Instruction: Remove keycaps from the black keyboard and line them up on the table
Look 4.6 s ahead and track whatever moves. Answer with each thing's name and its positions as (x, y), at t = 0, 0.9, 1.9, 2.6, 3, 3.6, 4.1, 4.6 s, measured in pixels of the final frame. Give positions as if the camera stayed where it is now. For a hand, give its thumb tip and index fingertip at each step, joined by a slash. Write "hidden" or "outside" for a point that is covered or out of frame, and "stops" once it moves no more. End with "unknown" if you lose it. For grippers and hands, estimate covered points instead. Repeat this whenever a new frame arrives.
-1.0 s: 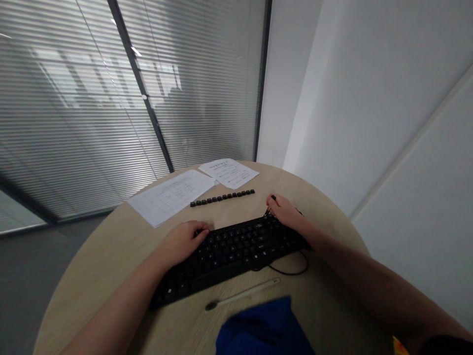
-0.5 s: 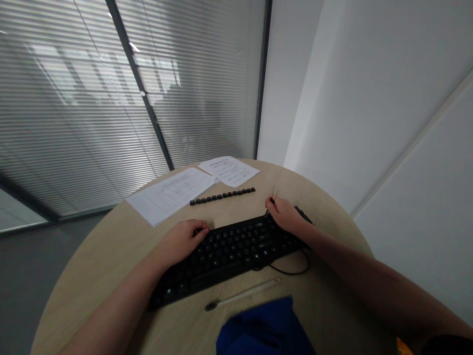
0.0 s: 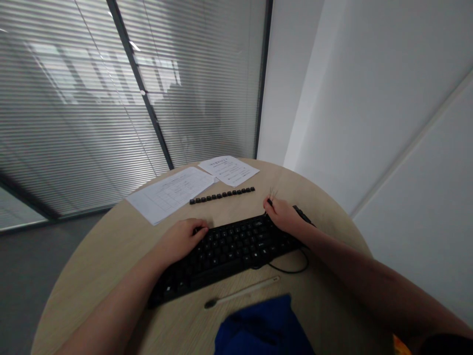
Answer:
wire keycap puller with black handle: (270, 202) (276, 202) (263, 232) (249, 252) (262, 236) (252, 246) (252, 245) hidden
black keycap: hidden (268, 212) (240, 223) (227, 232) (222, 227) (238, 240) (239, 238) (265, 190)
left hand: (207, 229)/(208, 234) (207, 229)/(209, 234) (227, 230)/(226, 230) (231, 235)/(225, 240) (226, 229)/(219, 234) (240, 246)/(234, 249) (237, 245)/(234, 248) (213, 228)/(215, 229)
right hand: (265, 203)/(264, 206) (271, 200)/(269, 205) (253, 235)/(252, 235) (239, 265)/(246, 258) (252, 237)/(257, 238) (243, 249)/(241, 240) (243, 247)/(240, 240) (265, 195)/(265, 191)

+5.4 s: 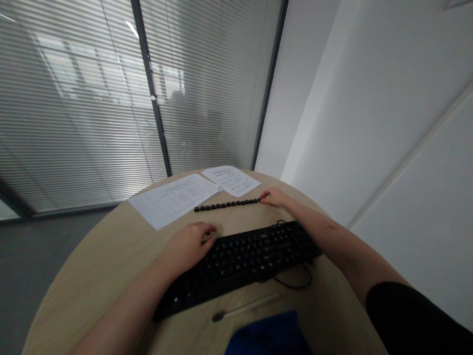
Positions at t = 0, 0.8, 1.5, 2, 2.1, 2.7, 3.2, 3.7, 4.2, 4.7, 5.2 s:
wire keycap puller with black handle: hidden hidden (288, 204) (284, 209) (283, 211) (281, 214) (279, 215) (280, 215) (284, 212) (288, 211) (276, 238)
black keycap: hidden hidden hidden hidden hidden hidden hidden hidden (279, 224) (279, 218) (260, 230)
left hand: (214, 237)/(216, 232) (215, 237)/(218, 236) (217, 239)/(218, 239) (218, 238)/(218, 238) (219, 238)/(218, 239) (219, 238)/(218, 239) (219, 238)/(219, 238) (218, 238)/(218, 237) (218, 238)/(218, 237) (217, 239)/(216, 239) (238, 236)/(237, 237)
right hand: (261, 202)/(261, 200) (263, 202)/(261, 198) (287, 202)/(282, 202) (280, 206)/(278, 212) (280, 206)/(278, 212) (278, 208)/(277, 216) (275, 211)/(274, 216) (277, 212)/(274, 216) (280, 210)/(278, 216) (286, 205)/(282, 211) (267, 239)/(266, 238)

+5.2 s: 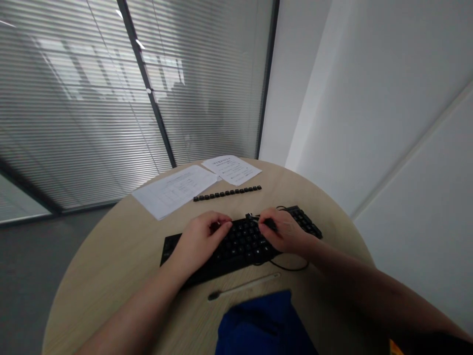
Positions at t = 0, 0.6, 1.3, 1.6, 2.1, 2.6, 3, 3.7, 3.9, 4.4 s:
wire keycap puller with black handle: (269, 224) (254, 248) (256, 240) (256, 236) (279, 194) hidden hidden (283, 172) (294, 174) (283, 188)
black keycap: (249, 216) (234, 228) (235, 229) (240, 232) (265, 193) (265, 185) stops
left hand: (230, 223)/(230, 224) (237, 230)/(232, 236) (237, 231)/(230, 235) (241, 235)/(234, 239) (228, 229)/(229, 229) (222, 230)/(223, 226) stops
right hand: (260, 225)/(259, 224) (244, 259)/(252, 254) (258, 222)/(250, 221) (248, 237)/(244, 229) (268, 198)/(267, 194) (268, 187)/(267, 186) (266, 187)/(265, 185) (274, 168)/(273, 172) (302, 160)/(286, 172) (287, 185)/(282, 187)

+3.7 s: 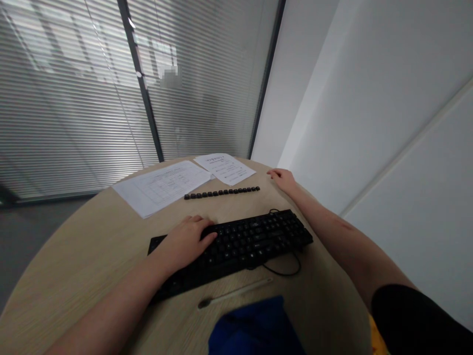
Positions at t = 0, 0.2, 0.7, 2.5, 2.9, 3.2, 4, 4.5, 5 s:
wire keycap puller with black handle: (279, 176) (290, 179) (279, 192) hidden (280, 202) (279, 204) (276, 205) (280, 205) (273, 218)
black keycap: hidden hidden hidden hidden hidden hidden hidden (271, 213) (258, 218)
right hand: (270, 172)/(268, 175) (299, 166)/(282, 176) (283, 189)/(278, 191) unknown

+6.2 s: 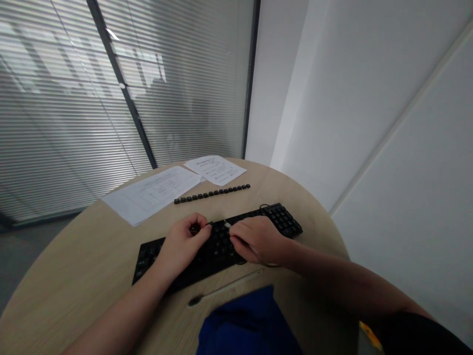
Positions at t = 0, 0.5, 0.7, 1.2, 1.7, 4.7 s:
wire keycap puller with black handle: (239, 240) (237, 242) (236, 244) hidden hidden (249, 254)
black keycap: (208, 225) (222, 233) (223, 236) (255, 190) (252, 184) (250, 191)
left hand: (212, 226)/(206, 232) (223, 234)/(217, 239) (224, 236)/(220, 240) (199, 222)/(201, 226) (165, 222)/(162, 227) (162, 233)/(153, 249)
right hand: (232, 240)/(235, 241) (232, 238)/(227, 230) (230, 242)/(229, 235) (260, 193)/(260, 190) (257, 185)/(256, 184) (233, 296)/outside

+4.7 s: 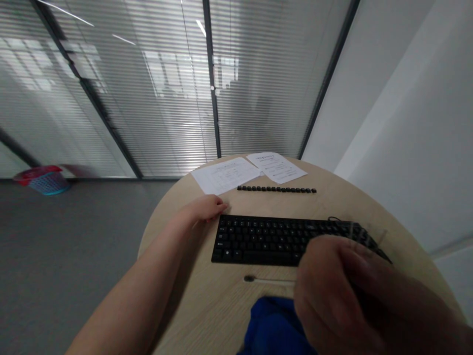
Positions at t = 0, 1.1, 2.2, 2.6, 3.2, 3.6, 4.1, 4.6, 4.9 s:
wire keycap puller with black handle: (355, 254) (235, 203) (241, 214) (240, 207) (232, 213) (234, 210) (229, 211) stops
left hand: (226, 207)/(218, 217) (217, 201)/(217, 203) (224, 215)/(219, 219) (227, 221)/(221, 222) (226, 219)/(224, 221) stops
right hand: (332, 287)/(305, 346) (233, 199)/(233, 201) (237, 204)/(236, 212) (235, 200)/(237, 207) (227, 210)/(229, 213) (229, 207)/(230, 212) (223, 213)/(225, 217) (220, 220)/(222, 222) (220, 220)/(223, 222)

